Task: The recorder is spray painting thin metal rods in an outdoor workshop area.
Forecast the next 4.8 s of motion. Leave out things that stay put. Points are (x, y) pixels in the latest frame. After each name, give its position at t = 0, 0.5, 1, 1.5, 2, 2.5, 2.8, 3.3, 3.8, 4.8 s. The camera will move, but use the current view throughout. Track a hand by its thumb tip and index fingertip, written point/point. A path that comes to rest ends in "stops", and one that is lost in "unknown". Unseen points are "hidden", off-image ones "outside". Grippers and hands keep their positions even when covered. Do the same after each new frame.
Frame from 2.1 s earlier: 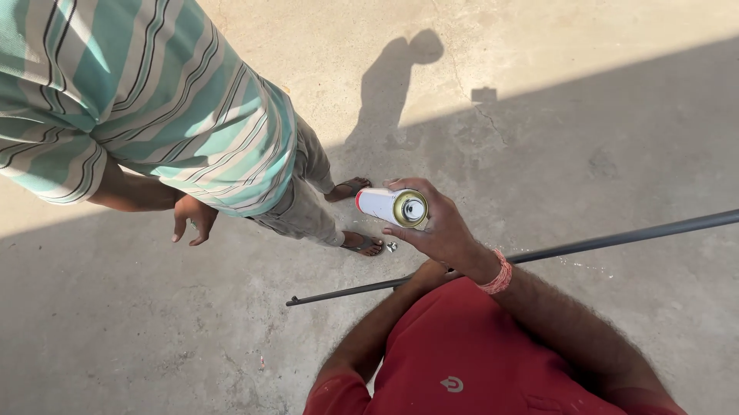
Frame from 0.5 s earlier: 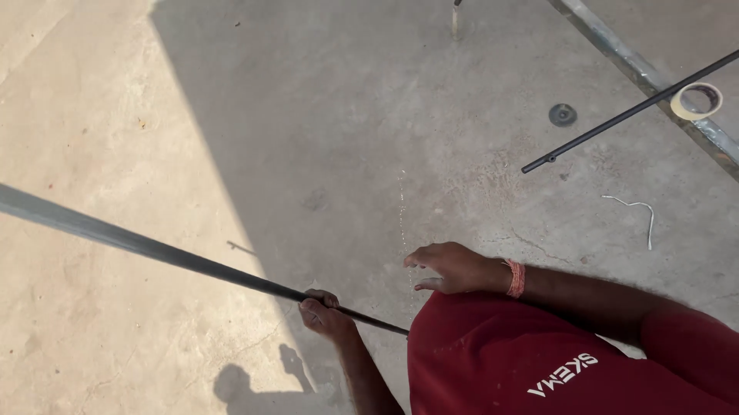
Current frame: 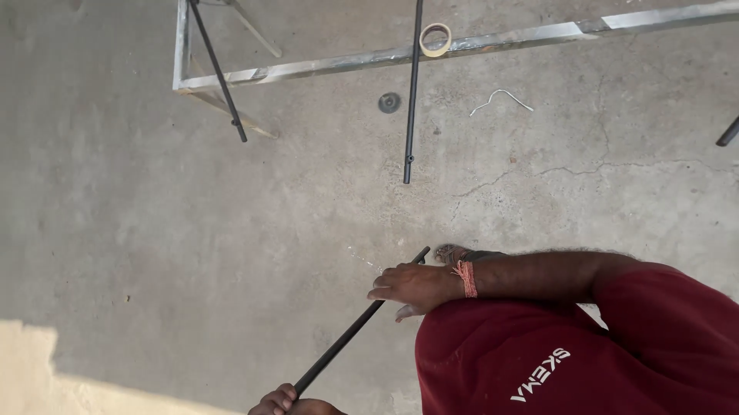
long black metal rod: (374, 395) (410, 277) (539, 117) outside outside outside outside outside stops
right hand: (401, 326)/(373, 301) (483, 295)/(488, 257) (626, 262)/(634, 253) outside (710, 74)/(706, 95) (682, 39)/(680, 59) (672, 45)/(670, 66) (666, 53)/(662, 73) stops

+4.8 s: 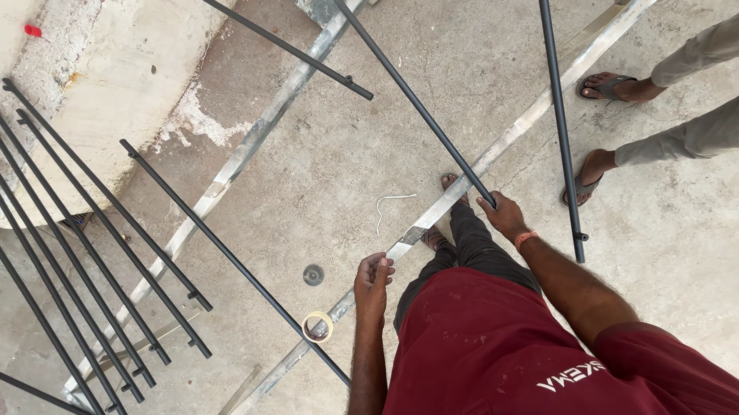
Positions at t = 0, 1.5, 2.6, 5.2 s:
long black metal rod: (410, 95) (405, 97) (401, 97) (435, 145)
right hand: (478, 200)/(487, 208) (473, 204)/(483, 211) (472, 210)/(485, 213) (685, 83)/outside

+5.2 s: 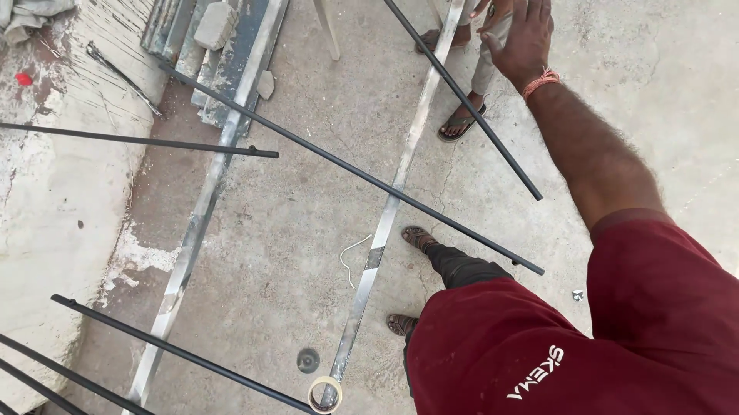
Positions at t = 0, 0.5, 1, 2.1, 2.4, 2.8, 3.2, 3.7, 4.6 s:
roll of masking tape: (324, 394) (324, 394) (324, 394) (304, 382) (309, 387) stops
right hand: (486, 41)/outside (467, 70)/(491, 29) (465, 120)/(485, 88) (506, 162)/(532, 138) (494, 181)/(519, 153) (504, 222)/(527, 186) (515, 227)/(528, 187) (585, 227)/(599, 190) (619, 344)/(616, 308)

